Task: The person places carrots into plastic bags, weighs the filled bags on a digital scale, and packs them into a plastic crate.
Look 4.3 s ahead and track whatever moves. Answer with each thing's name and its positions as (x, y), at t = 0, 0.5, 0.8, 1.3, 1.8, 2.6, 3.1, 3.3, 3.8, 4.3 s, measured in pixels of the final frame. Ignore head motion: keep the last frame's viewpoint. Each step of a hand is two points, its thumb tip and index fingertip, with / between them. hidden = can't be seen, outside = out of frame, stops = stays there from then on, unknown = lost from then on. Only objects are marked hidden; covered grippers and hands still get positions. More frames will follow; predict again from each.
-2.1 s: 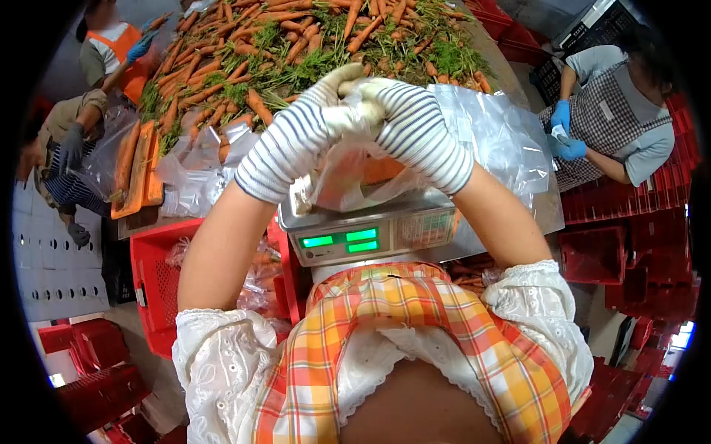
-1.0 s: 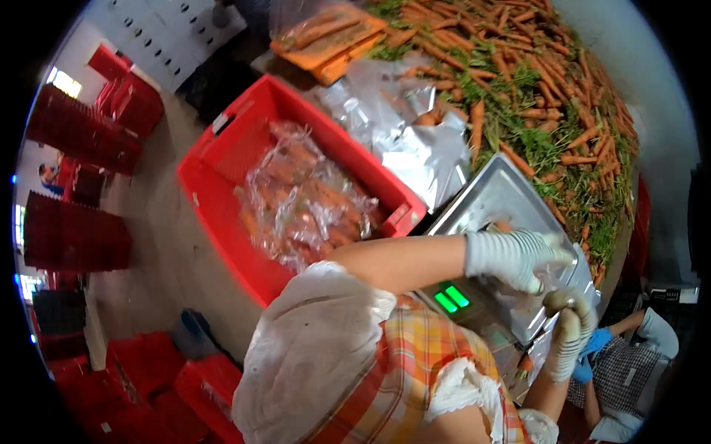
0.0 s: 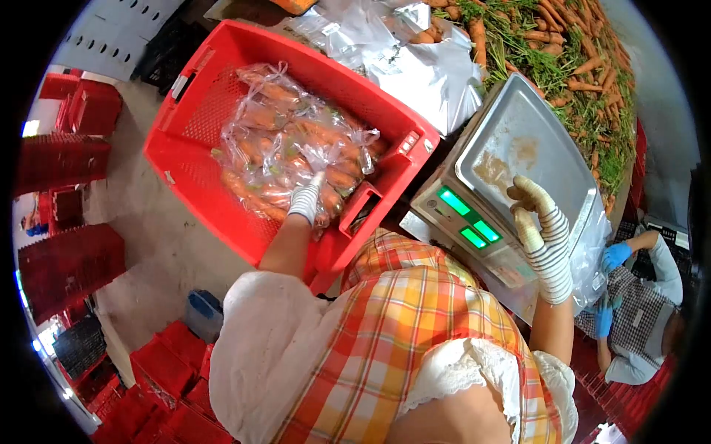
filled clear bag of carrots: (317, 172) (316, 167) (335, 154) (335, 154) (335, 154) hidden hidden hidden hidden hidden
clear plastic bag with handles: hidden hidden hidden (392, 24) outside (585, 188) (583, 204) (580, 186) (625, 232) (571, 170)
left hand: (321, 182)/(317, 189) (313, 181)/(311, 184) (328, 158)/(312, 152) (420, 87)/(415, 82) (471, 1)/(465, 12) (550, 115)/(537, 138) (585, 194)/(574, 187) (577, 241)/(574, 216) (609, 232)/(652, 205) (537, 93)/(559, 80)
right hand: (521, 215)/(519, 185) (515, 215)/(514, 186) (540, 229)/(542, 204) (550, 202)/(547, 181) (554, 139)/(536, 128) (609, 218)/(590, 183) (649, 236)/(642, 224) (588, 213)/(579, 210) (636, 235)/(630, 233) (571, 212)/(589, 183)

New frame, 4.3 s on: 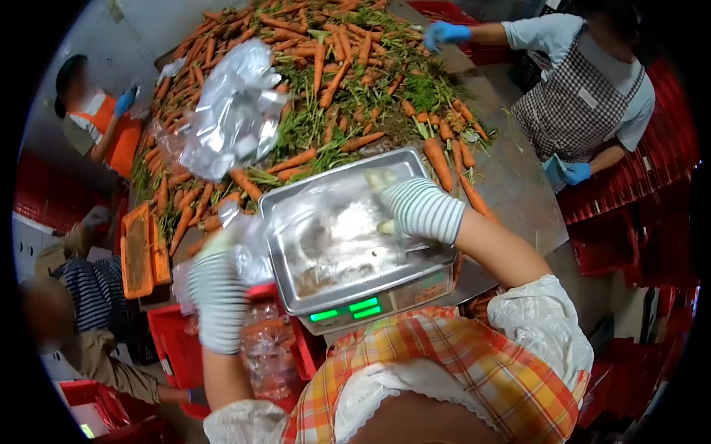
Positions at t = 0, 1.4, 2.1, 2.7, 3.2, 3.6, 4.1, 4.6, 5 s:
clear plastic bag with handles: (322, 228) (374, 240) (439, 228) (427, 219) (394, 234) (349, 252) (349, 242) (338, 240) (364, 217)
pair of large carrots: hidden (486, 160) (496, 142) (442, 116) (461, 98) (342, 251) (349, 239) (342, 238) (361, 217)
left hand: (227, 260)/(229, 222) (291, 181)/(277, 156) (401, 175)/(389, 159) (403, 168)/(390, 149) (334, 157)/(336, 133) (242, 275)/(242, 232) (242, 282)/(247, 244) (254, 266)/(260, 232) (339, 227)/(323, 195)
right hand: (384, 226)/(374, 180) (489, 162)/(489, 155) (516, 151)/(495, 130) (463, 122)/(443, 101) (500, 98)/(444, 47) (385, 257)/(345, 220) (400, 213)/(396, 204) (365, 202)/(360, 197) (386, 189)/(377, 175)

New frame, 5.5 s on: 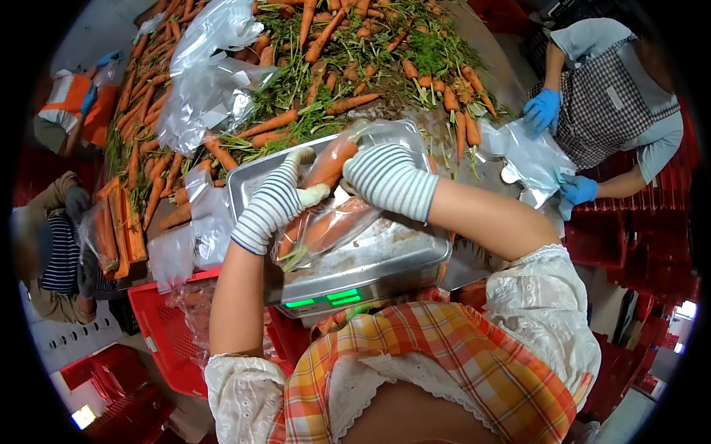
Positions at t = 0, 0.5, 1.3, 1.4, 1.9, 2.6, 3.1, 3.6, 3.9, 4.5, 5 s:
clear plastic bag with handles: (339, 200) (334, 226) (361, 193) (364, 194) (374, 188) (375, 175) (372, 175) (369, 174) (368, 177) (367, 200) (351, 196)
carrot with green stem stub: hidden hidden hidden hidden hidden hidden hidden (411, 32) (453, 61) (368, 84) (365, 75)
left hand: (326, 190)/(311, 153) (184, 231)/(175, 182) (240, 202)/(228, 165) (248, 193)/(236, 159) (277, 174)/(269, 147) (301, 153)/(287, 140) (306, 147)/(295, 136) (289, 160)/(278, 143) (250, 145)/(257, 119) (300, 151)/(306, 132) (257, 160)/(267, 137)
right hand: (358, 180)/(362, 178) (432, 148)/(433, 150) (443, 109)/(453, 86) (444, 113)/(452, 88) (421, 90)/(413, 74) (387, 51)/(387, 39) (391, 55)/(376, 49) (415, 34)/(419, 22) (491, 93)/(454, 64) (395, 63)/(393, 80) (354, 62)/(370, 70)

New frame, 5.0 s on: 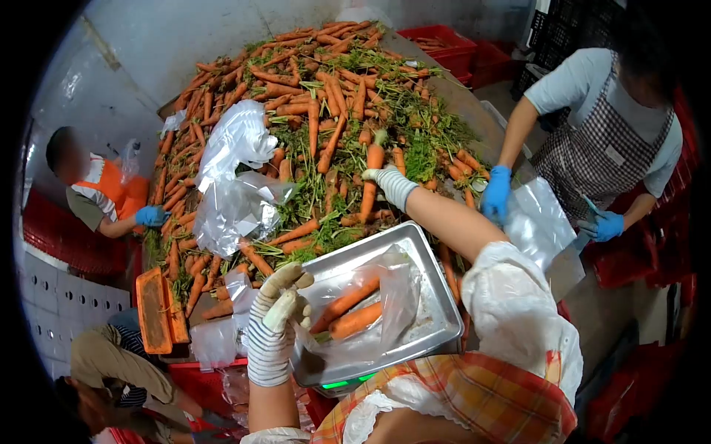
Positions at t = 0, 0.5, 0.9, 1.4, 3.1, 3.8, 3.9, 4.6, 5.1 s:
clear plastic bag with handles: (361, 309) (372, 286) (374, 279) (346, 287) (342, 286) (398, 263) (404, 260) (456, 255) (360, 243)
pair of large carrots: (352, 311) (352, 311) (352, 311) (340, 323) hidden (382, 306) (380, 305) (354, 304) (334, 302)
carrot with green stem stub: (371, 180) (325, 222) (299, 244) (334, 320) hidden hidden hidden hidden (287, 380)
left hand: (289, 290)/(295, 268) (259, 296)/(249, 262) (266, 347)/(235, 291) (233, 385)/(231, 336) (256, 310)/(261, 284) (303, 366)/(289, 322) (304, 357)/(291, 324) (301, 427)/(293, 418) (303, 428)/(301, 424)
right hand: (360, 171)/(376, 173) (352, 220)/(328, 197) (330, 234)/(313, 218) (360, 323)/(341, 304) (346, 374)/(342, 380) (348, 356)/(338, 320) (363, 357)/(351, 343) (326, 412)/(305, 379) (268, 379)/(271, 344)

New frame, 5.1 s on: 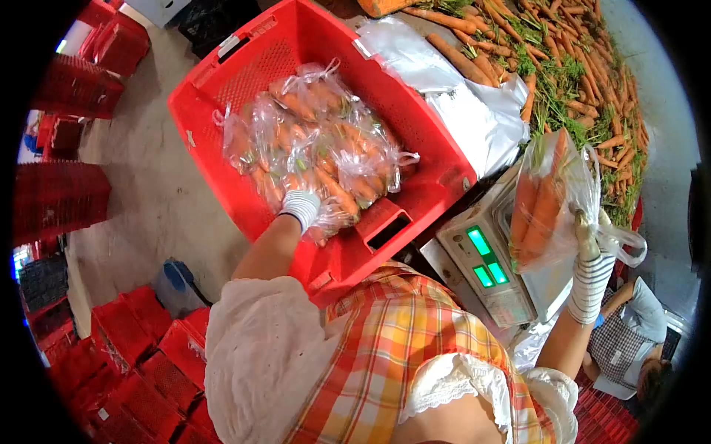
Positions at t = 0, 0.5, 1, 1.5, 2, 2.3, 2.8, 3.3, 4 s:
clear plastic bag with handles: (550, 202) (526, 198) (538, 184) (532, 181) (499, 166) (431, 175) (309, 123) (309, 123) hidden
pair of large carrots: (544, 211) (497, 175) (509, 160) (498, 155) (451, 125) (363, 122) hidden hidden hidden
carrot with green stem stub: (523, 211) (475, 180) (486, 165) (476, 159) (426, 137) (347, 126) hidden hidden hidden
left hand: (311, 206)/(310, 200) (350, 149)/(335, 125) (348, 149)/(347, 145) (330, 176)/(326, 164) (286, 126)/(280, 110) (246, 134)/(236, 136) (238, 132)/(232, 131) (314, 125)/(296, 97) (484, 113)/(479, 108)
right hand: (585, 221)/(581, 199) (539, 165)/(538, 148) (563, 148)/(556, 133) (552, 139)/(542, 125) (495, 111)/(496, 102) (374, 95)/(382, 100) (331, 103)/(330, 97) (385, 197)/(377, 189) (522, 274)/(515, 256)

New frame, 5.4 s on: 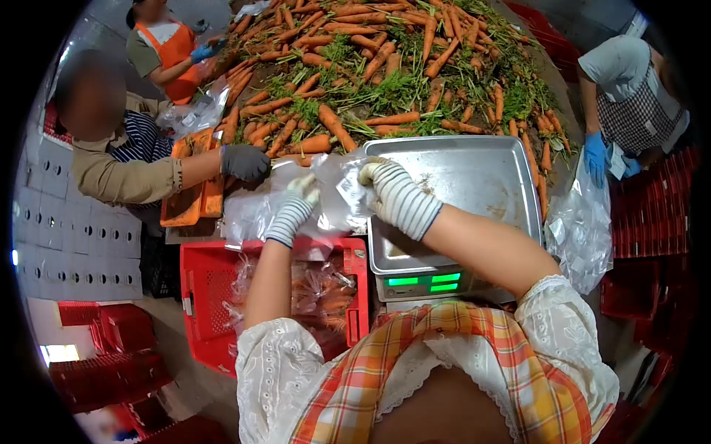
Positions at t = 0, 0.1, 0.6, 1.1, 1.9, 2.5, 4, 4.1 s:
clear plastic bag with label: (333, 191) (360, 179) (480, 186) (492, 203) (486, 169) (493, 179) (434, 153) (440, 142)
left hand: (315, 192)/(311, 176) (316, 205)/(310, 186) (406, 173)/(429, 201) (485, 228)/(467, 229) (382, 180)/(375, 190) (441, 164)/(435, 144) (379, 185)/(390, 167) (376, 155)/(388, 142)
right hand: (359, 177)/(358, 170) (379, 167)/(372, 161) (534, 176)/(502, 142) (509, 203)/(500, 210) (561, 143)/(554, 146) (562, 201)/(554, 190) (388, 17)/(389, 31) (421, 15)/(416, 32)

